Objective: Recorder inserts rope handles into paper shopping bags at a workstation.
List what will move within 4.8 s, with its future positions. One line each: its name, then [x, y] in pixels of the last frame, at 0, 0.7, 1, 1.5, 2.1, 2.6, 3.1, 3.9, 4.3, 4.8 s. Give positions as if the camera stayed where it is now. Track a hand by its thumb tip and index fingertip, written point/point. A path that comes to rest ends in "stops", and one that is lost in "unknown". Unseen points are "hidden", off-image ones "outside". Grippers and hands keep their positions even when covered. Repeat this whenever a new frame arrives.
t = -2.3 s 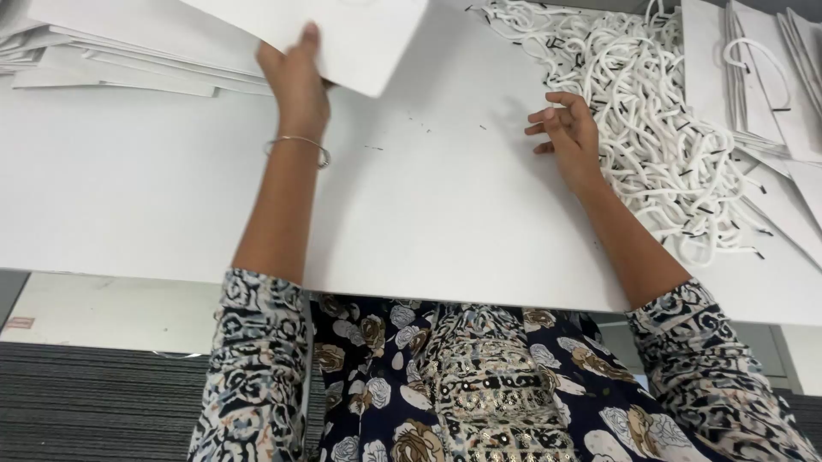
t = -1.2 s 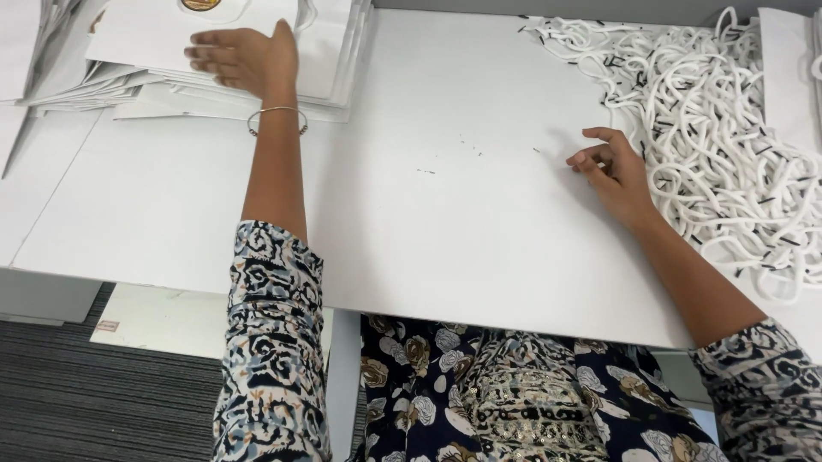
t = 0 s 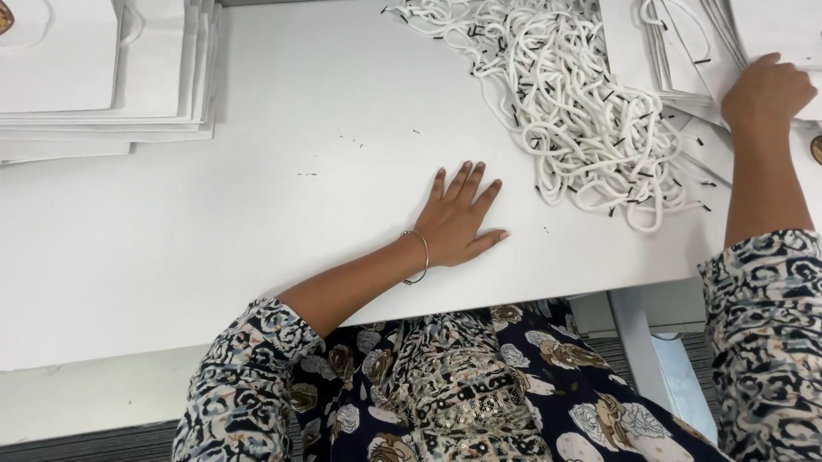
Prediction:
white paper bag with round logo: [783, 28] [747, 17] [739, 10] [458, 151] [440, 209] [447, 205] stops
white rope handle with black tips: hidden hidden hidden hidden hidden [574, 16] [552, 38] [497, 207] [492, 209] [422, 171]
left hand: [503, 233]/[495, 182] [503, 232]/[495, 182] [502, 234]/[496, 191] [539, 264]/[558, 237] [440, 229]/[391, 139] [451, 216]/[402, 149] [450, 214]/[401, 150] [420, 225]/[392, 149] [414, 206]/[392, 153] [418, 190]/[397, 155]
right hand: [742, 88]/[783, 52] [783, 55]/[782, 62] [783, 39]/[774, 33] [498, 108]/[478, 81] [515, 91]/[545, 68] [571, 10]/[560, 11] [534, 44]/[533, 55] [433, 204]/[434, 188] [427, 183]/[431, 178] [412, 166]/[420, 165]

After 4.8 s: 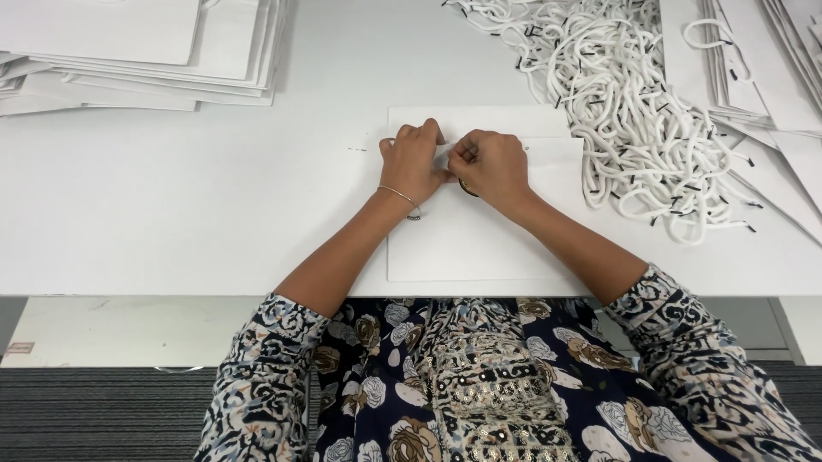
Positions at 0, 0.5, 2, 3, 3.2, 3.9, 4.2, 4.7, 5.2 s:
white rope handle with black tips: [462, 164] [454, 156] [515, 185] [471, 236] [471, 236] [477, 226] [503, 186] [499, 195] [500, 199]
left hand: [455, 183]/[438, 145] [449, 163]/[441, 156] [461, 163]/[462, 136] [511, 234]/[486, 142] [505, 198]/[490, 143] [500, 194]/[491, 134] [502, 191]/[496, 125] [502, 190]/[497, 127] [503, 191]/[498, 132]
right hand: [454, 158]/[461, 157] [456, 161]/[453, 145] [481, 135]/[481, 155] [521, 176]/[521, 167] [512, 235]/[503, 226] [495, 222]/[495, 214] [535, 151]/[539, 145] [523, 146]/[531, 141] [519, 151]/[524, 143]

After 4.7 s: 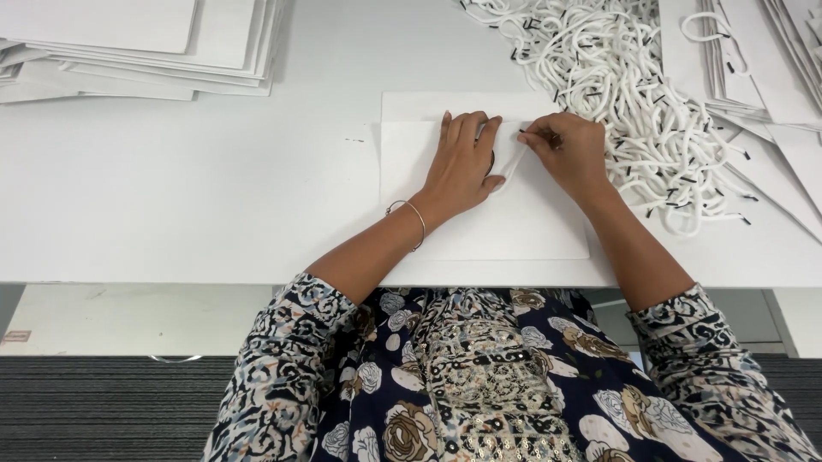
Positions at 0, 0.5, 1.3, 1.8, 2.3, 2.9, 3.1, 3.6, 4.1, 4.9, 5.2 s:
white rope handle with black tips: [498, 187] [499, 191] [501, 191] [497, 192] [500, 180] [498, 185] [497, 180] [497, 185] [497, 170] stops
left hand: [501, 183]/[495, 119] [502, 183]/[497, 123] [503, 174]/[501, 132] [499, 154]/[498, 146] [501, 152]/[501, 146] [499, 151]/[497, 146] [496, 148]/[495, 145] [494, 147]/[496, 143] [489, 174]/[493, 137] [458, 134]/[472, 115] [464, 154]/[461, 141]
right hand: [522, 138]/[531, 133] [518, 143]/[523, 135] [515, 141]/[534, 122] [512, 151]/[520, 137] [529, 136]/[532, 123] [525, 159]/[538, 158] [515, 157]/[531, 155] [542, 177]/[540, 172] [511, 174]/[516, 120] [534, 153]/[537, 152] [517, 169]/[537, 160]

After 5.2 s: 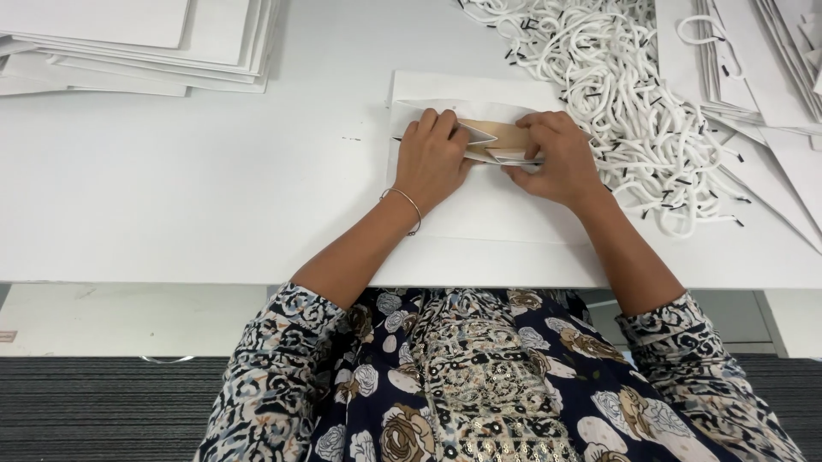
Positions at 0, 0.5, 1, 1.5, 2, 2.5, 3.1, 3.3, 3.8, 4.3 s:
white rope handle with black tips: hidden hidden hidden [593, 102] [525, 68] [482, 88] [452, 87] [457, 82] [454, 91] [465, 107]
left hand: [462, 152]/[459, 138] [469, 135]/[456, 138] [442, 149]/[434, 131] stops
right hand: [515, 166]/[535, 158] [501, 179]/[523, 175] [556, 123]/[557, 116] [590, 105]/[593, 95] [520, 63]/[520, 54] [474, 106]/[470, 89] [444, 110]/[441, 99] [447, 108]/[447, 99] [451, 113]/[444, 106] [451, 125]/[444, 113]

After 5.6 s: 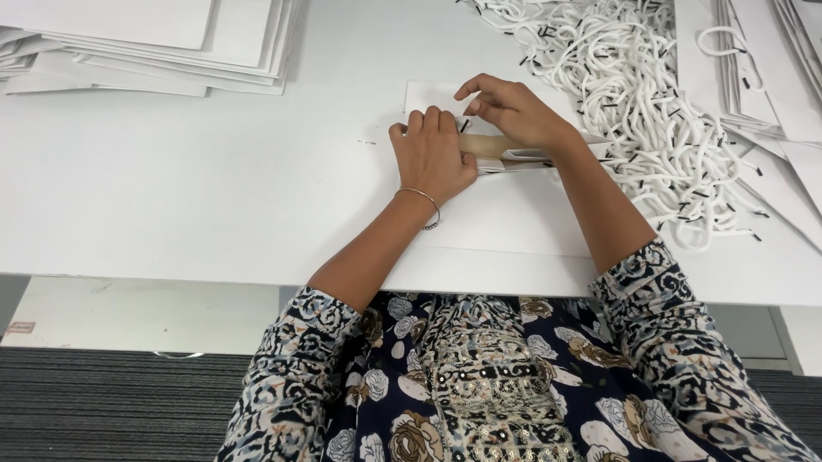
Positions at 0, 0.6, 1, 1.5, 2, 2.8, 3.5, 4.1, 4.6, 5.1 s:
white rope handle with black tips: [482, 101] [491, 105] [497, 89] [514, 53] [504, 97] [503, 98] [497, 105] stops
left hand: [458, 157]/[449, 136] [460, 158]/[451, 137] [462, 160]/[454, 133] [500, 167]/[519, 147] [494, 177]/[517, 170] [493, 173]/[518, 166] stops
right hand: [472, 103]/[462, 99] [471, 114]/[477, 124] [495, 78]/[491, 93] [527, 39]/[523, 63] [525, 85]/[533, 54] [519, 135]/[538, 127] [542, 110]/[540, 110] [553, 118]/[548, 116] stops

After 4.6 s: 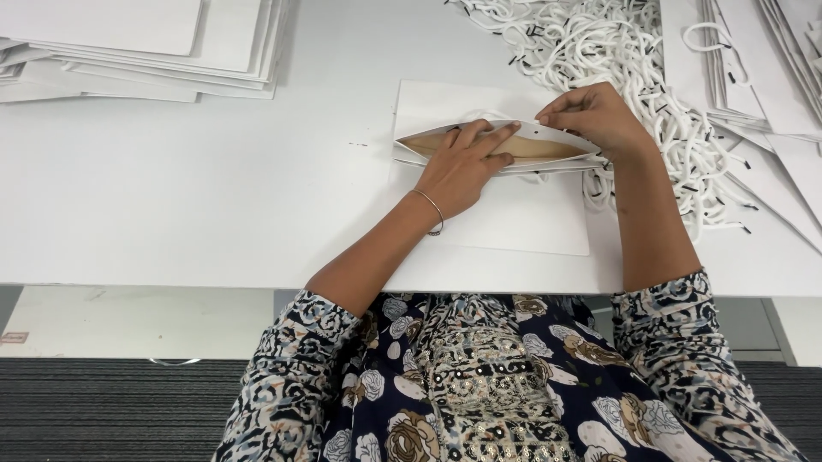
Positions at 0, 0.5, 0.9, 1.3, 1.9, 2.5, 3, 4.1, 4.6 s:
white paper bag with round logo: [492, 169] [494, 170] [493, 168] [494, 168] [493, 166] [490, 166] [492, 166] [482, 73] [346, 35]
white rope handle with black tips: [488, 112] [489, 112] [489, 111] [494, 111] [498, 113] [499, 118] [548, 117] hidden hidden
left hand: [483, 170]/[508, 162] [484, 169]/[507, 162] [483, 170]/[506, 162] [482, 169]/[507, 161] [484, 169]/[506, 161] [481, 169]/[503, 161] [478, 169]/[497, 163] [450, 106]/[392, 80] [336, 62]/[308, 43]
right hand: [546, 121]/[544, 118] [544, 120]/[539, 116] [546, 126]/[539, 115] [551, 140]/[536, 118] [534, 123]/[535, 132] [540, 118]/[539, 99] [556, 108]/[564, 89] [554, 92]/[546, 83] [588, 78]/[559, 92]

